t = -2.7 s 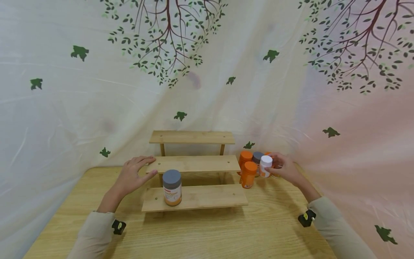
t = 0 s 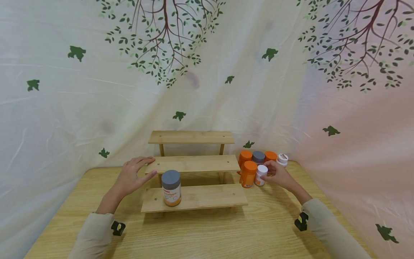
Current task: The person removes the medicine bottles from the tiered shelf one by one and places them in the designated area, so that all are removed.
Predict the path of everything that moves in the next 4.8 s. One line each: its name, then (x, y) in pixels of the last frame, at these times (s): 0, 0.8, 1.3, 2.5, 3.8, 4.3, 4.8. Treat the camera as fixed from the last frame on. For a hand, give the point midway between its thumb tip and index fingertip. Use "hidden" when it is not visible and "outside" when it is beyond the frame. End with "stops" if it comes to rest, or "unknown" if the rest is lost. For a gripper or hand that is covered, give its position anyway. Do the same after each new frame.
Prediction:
right hand: (262, 172) (262, 173) (262, 172) (257, 158) (206, 166) (189, 173) (180, 179)

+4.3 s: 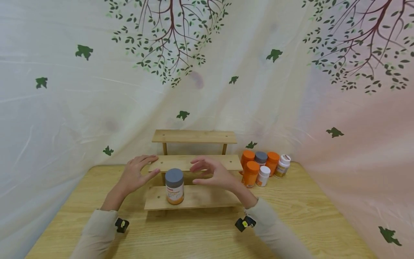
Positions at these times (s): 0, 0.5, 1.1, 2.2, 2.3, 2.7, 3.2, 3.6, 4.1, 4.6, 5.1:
gray-capped bottle with white and orange label: (175, 187) (175, 187) (175, 187) (174, 187) (175, 187) (176, 185) (184, 182) (195, 179) (213, 173) (228, 169) (238, 166)
right hand: (193, 172) (184, 178) (179, 180) (176, 182) (176, 182) (178, 180) (185, 177) (196, 173) (214, 168) (229, 165) (240, 162)

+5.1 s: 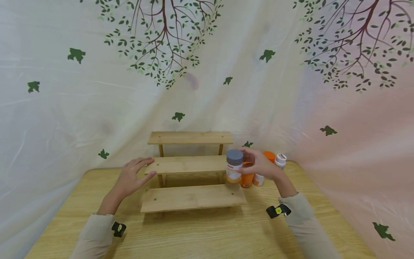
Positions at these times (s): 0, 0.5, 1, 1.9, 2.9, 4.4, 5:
gray-capped bottle with white and orange label: (234, 166) (243, 163) (252, 159) (266, 157) (277, 160) (277, 170) (275, 172)
right hand: (235, 162) (245, 159) (253, 154) (267, 152) (280, 156) (278, 164) (277, 167)

